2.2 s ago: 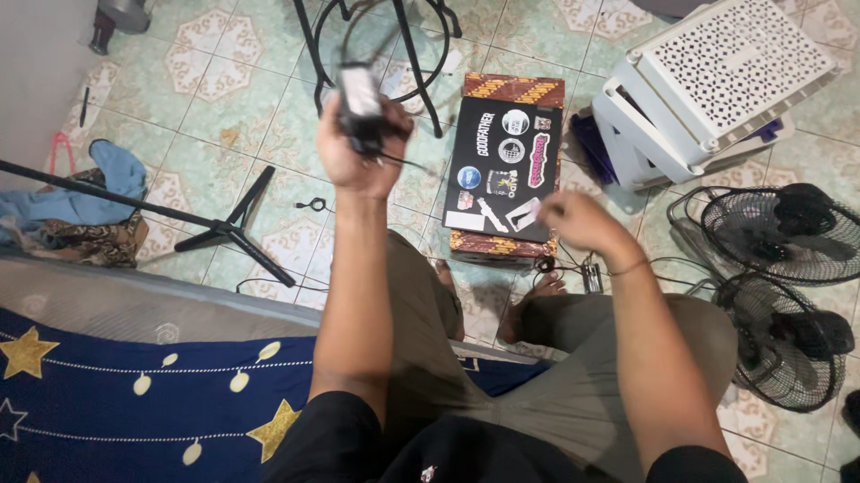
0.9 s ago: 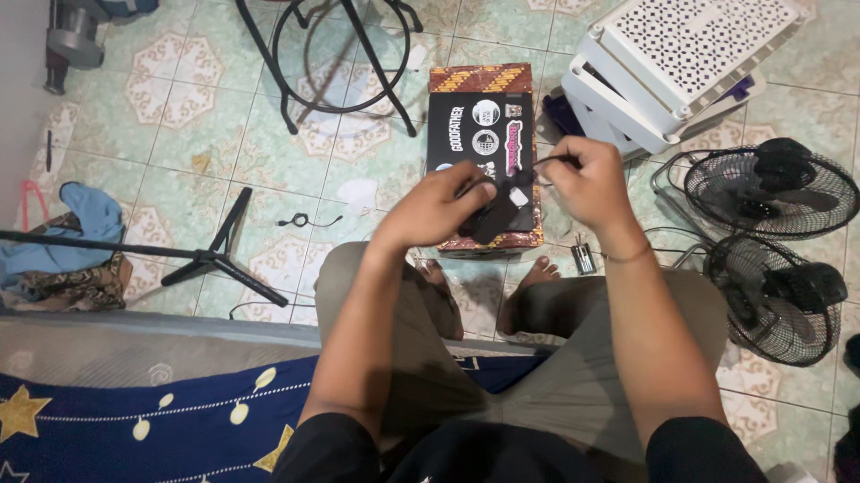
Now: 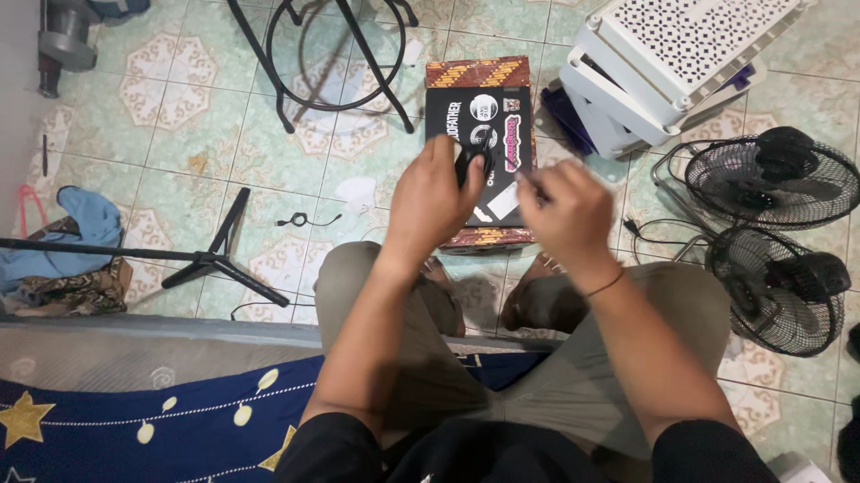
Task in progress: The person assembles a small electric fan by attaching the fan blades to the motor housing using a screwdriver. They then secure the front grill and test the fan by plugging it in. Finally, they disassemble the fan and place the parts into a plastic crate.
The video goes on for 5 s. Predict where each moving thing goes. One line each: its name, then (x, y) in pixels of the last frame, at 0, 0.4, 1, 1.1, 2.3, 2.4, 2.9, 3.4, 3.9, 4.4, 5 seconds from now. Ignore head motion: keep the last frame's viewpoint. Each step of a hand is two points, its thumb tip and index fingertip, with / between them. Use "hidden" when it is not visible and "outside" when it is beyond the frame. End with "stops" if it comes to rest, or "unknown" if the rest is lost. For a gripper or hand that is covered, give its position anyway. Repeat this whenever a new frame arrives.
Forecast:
black power adapter with cable: (470, 161) (412, 126) (330, 135) (376, 172) (319, 133) (369, 161) (441, 173) (420, 167) (449, 123) (413, 233) (388, 149)
left hand: (479, 161)/(454, 154) (355, 133)/(390, 119) (298, 117)/(343, 112) (361, 133)/(393, 135) (292, 118)/(320, 104) (331, 122)/(365, 119) (452, 142)/(436, 146) (397, 130)/(425, 133) (401, 127)/(426, 124) (474, 222)/(480, 225) (417, 117)/(425, 132)
right hand: (526, 182)/(534, 182) (475, 229)/(470, 202) (540, 195)/(530, 188) (583, 147)/(570, 145) (551, 160)/(547, 166) (577, 144)/(572, 150) (616, 146)/(574, 130) (499, 197)/(490, 199) (460, 221)/(457, 217) (530, 149)/(523, 153) (539, 216)/(535, 231)

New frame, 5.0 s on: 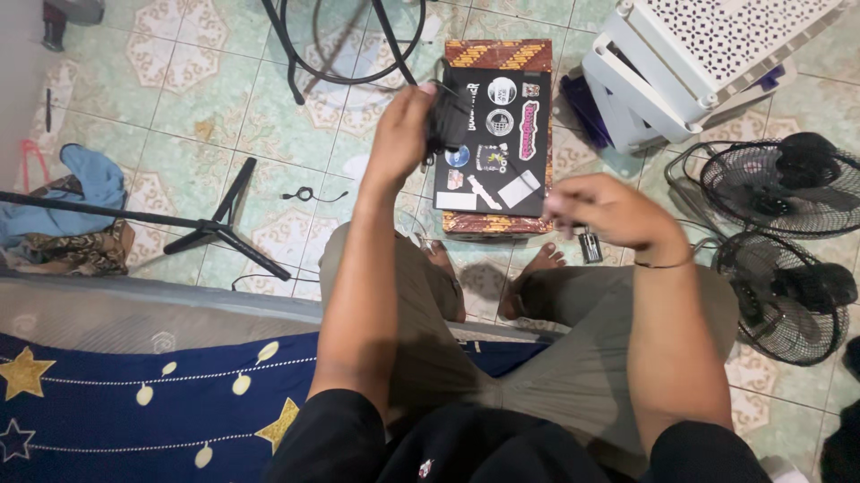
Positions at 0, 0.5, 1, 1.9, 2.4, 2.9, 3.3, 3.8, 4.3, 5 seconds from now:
black power adapter with cable: (445, 121) (490, 216) (491, 180) (271, 150) stops
black laptop with stickers: (493, 141) (493, 141) (493, 141) (473, 149) (447, 146) (457, 129) (433, 123) (359, 122) (291, 145) (288, 144)
orange batik-patterned box: (496, 140) (496, 140) (496, 140) (477, 145) (460, 145) (468, 130) (445, 128) (374, 128) (305, 150) (300, 152)
left hand: (430, 90)/(436, 106) (502, 185)/(501, 189) (491, 168)/(476, 157) (449, 206)/(458, 227) (387, 165)/(362, 207) (398, 130)/(366, 149) (369, 151)/(356, 168) (315, 159)/(288, 163) (253, 186)/(230, 192) (347, 99)/(317, 67)
right hand: (554, 199)/(548, 215) (506, 193)/(493, 190) (485, 155)/(483, 156) (506, 145)/(529, 128) (477, 179)/(500, 179) (529, 129)/(587, 97) (506, 143)/(540, 122) (444, 163)/(474, 132) (378, 187)/(393, 138) (670, 88)/(699, 65)

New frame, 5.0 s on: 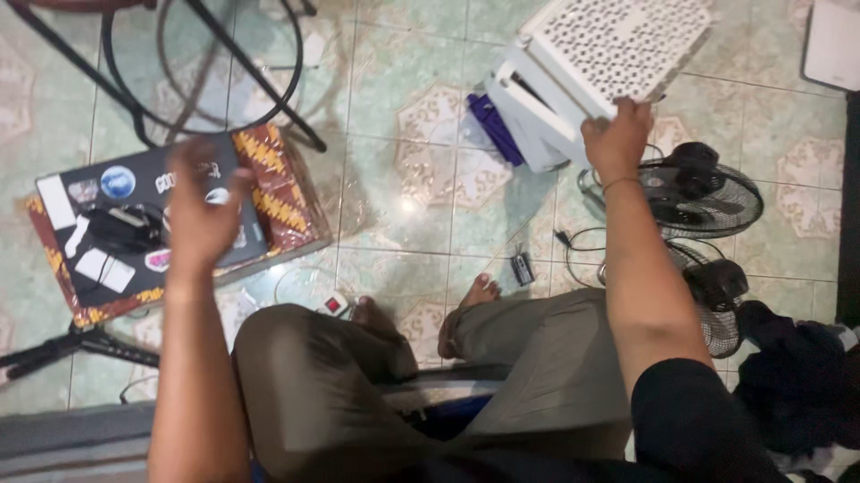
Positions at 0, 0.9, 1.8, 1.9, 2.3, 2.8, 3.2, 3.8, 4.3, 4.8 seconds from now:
white perforated plastic tray: (621, 47) (604, 59) (360, 115) (367, 127) (369, 173) (358, 153) (376, 168) (366, 169) (366, 166) (367, 159)
stack of white and purple plastic rack parts: (537, 114) (537, 114) (537, 114) (537, 114) (601, 113) (545, 139) (500, 196) (511, 168) (508, 142) (508, 142)
black caster wheel: hidden hidden (592, 91) (592, 91) (592, 91) (538, 149) (485, 233) (482, 206) (497, 183) (501, 174)
black caster wheel: hidden hidden (581, 69) (581, 69) (581, 69) (524, 131) (470, 216) (456, 203) (458, 183) (458, 183)
black caster wheel: hidden hidden hidden (566, 119) (566, 119) (515, 186) (475, 263) (493, 233) (499, 212) (499, 212)
left hand: (247, 173)/(199, 137) (475, 217)/(461, 193) (375, 151)/(362, 125) (376, 159)/(364, 135) (380, 174)/(372, 157) (374, 157)/(362, 132) (394, 171)/(382, 150) (383, 166)/(373, 143) (371, 164)/(363, 138) (366, 163)/(356, 140)
right hand: (586, 123)/(610, 101) (607, 129)/(612, 118) (520, 208)/(528, 188) (504, 209)/(509, 186) (492, 179)/(503, 168) (452, 235)/(464, 206) (421, 303)/(422, 280) (434, 260)/(435, 250) (459, 264)/(464, 270) (487, 182)/(497, 164)

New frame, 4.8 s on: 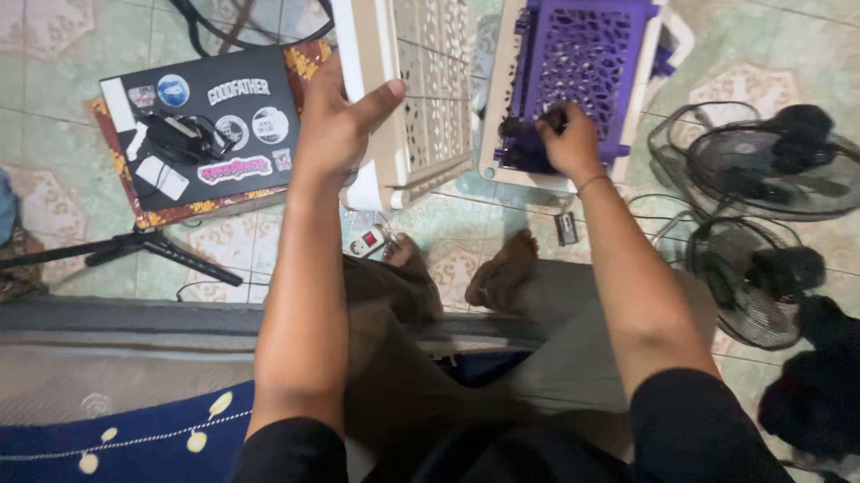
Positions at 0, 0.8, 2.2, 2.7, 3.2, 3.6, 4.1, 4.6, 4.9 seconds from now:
white perforated plastic tray: (407, 87) (424, 96) (449, 132) (435, 130) (418, 120) (413, 125) (418, 161) (385, 168) (362, 134)
black caster wheel: (554, 121) hidden outside (382, 450) outside outside (469, 466) (416, 371) (307, 313)
left hand: (397, 91)/(389, 61) (426, 110)/(420, 80) (467, 126)/(456, 100) (463, 114)/(436, 89) (444, 96)/(413, 81) (436, 98)/(402, 69) (417, 106)/(422, 100) (380, 67)/(371, 77) (376, 72)/(361, 67)
right hand: (537, 127)/(552, 108) (557, 210)/(535, 181) (487, 257)/(488, 217) (473, 218)/(472, 230) (485, 239)/(486, 199) (480, 238)/(484, 189) (474, 298)/(460, 270) (518, 129)/(529, 110) (494, 126)/(506, 105)

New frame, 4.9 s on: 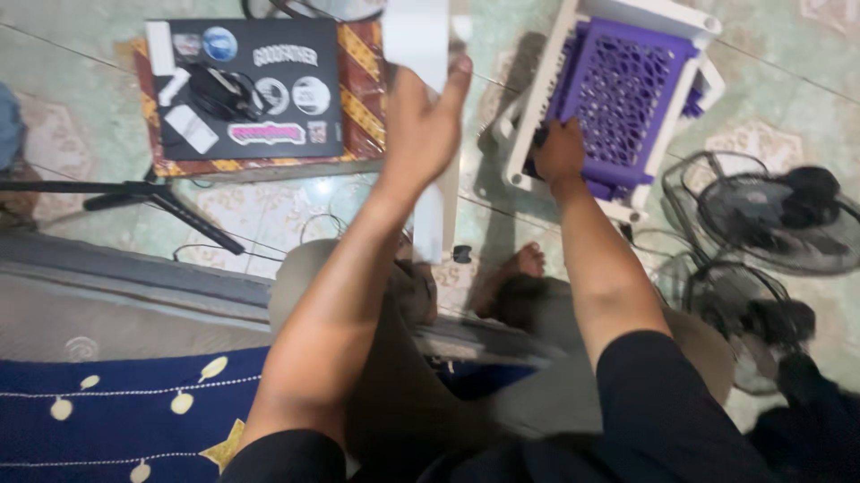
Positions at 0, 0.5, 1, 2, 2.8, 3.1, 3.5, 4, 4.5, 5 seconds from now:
white perforated plastic tray: (433, 121) (475, 137) (555, 159) (551, 134) (557, 133) (563, 118) (556, 99) (521, 105) (535, 96) (563, 142)
black caster wheel: (461, 254) (440, 289) (473, 319) (501, 296) (487, 299) (477, 278) (475, 264) (470, 259) (461, 249) hidden
black caster wheel: (542, 137) (652, 147) (727, 272) (701, 201) (637, 202) (667, 216) (610, 200) (562, 180) (577, 199) (660, 258)
black caster wheel: (590, 196) (590, 196) hidden hidden hidden hidden hidden (587, 188) (594, 162) (604, 117)
left hand: (461, 62)/(443, 56) (486, 90)/(486, 79) (551, 142)/(548, 146) (544, 149)/(539, 152) (553, 147)/(542, 148) (556, 153)/(543, 154) (533, 139)/(517, 136) (481, 110)/(481, 99) (494, 127)/(492, 112) (575, 217)/(549, 209)
right hand: (532, 142)/(547, 123) (652, 125)/(639, 117) (622, 238)/(640, 188) (600, 193)/(609, 162) (581, 179)/(589, 164) (562, 206)/(594, 171) (616, 164)/(607, 141) (583, 182)/(597, 180) (579, 168)/(587, 181) (618, 125)/(606, 117)

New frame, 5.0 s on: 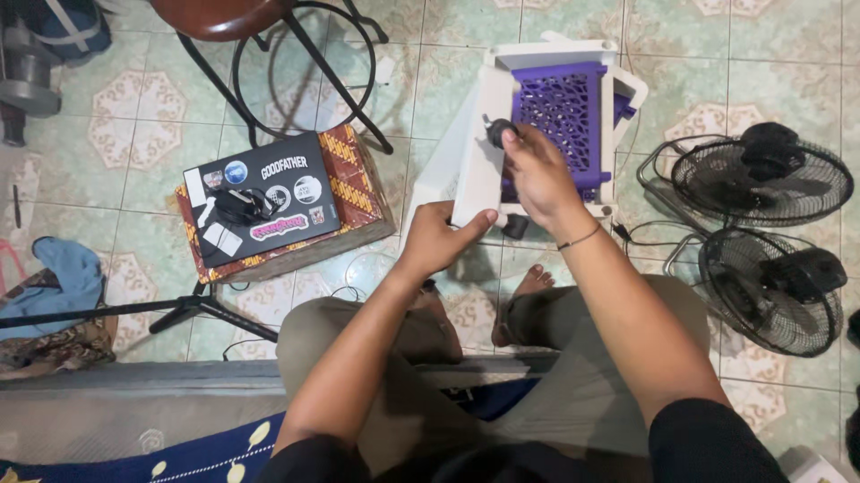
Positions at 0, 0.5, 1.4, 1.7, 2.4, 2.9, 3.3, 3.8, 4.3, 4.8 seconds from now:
white perforated plastic tray: (464, 161) (443, 189) (446, 178) (441, 181) (442, 182) (445, 181) (447, 171) (469, 156) (411, 201) (386, 163)
black caster wheel: (515, 225) (493, 252) (452, 304) (446, 305) (438, 307) (454, 308) (442, 301) hidden hidden hidden
black caster wheel: (500, 133) (458, 178) (498, 170) (504, 176) (487, 181) (485, 178) (484, 193) (538, 257) (490, 325) (456, 267)
left hand: (490, 216)/(477, 217) (415, 154)/(416, 178) (442, 159)/(441, 173) (450, 163)/(443, 170) (450, 165)/(440, 170) (443, 162)/(438, 179) (444, 163)/(433, 183) (509, 254)/(477, 249) (392, 124)/(370, 120) (400, 149)/(348, 139)
right hand: (507, 136)/(502, 132) (461, 181)/(457, 175) (494, 190)/(503, 154) (503, 198)/(513, 157) (480, 205)/(486, 167) (481, 186)/(487, 167) (522, 150)/(496, 196) (500, 156)/(496, 157) (435, 261)/(449, 245) (506, 196)/(508, 184)

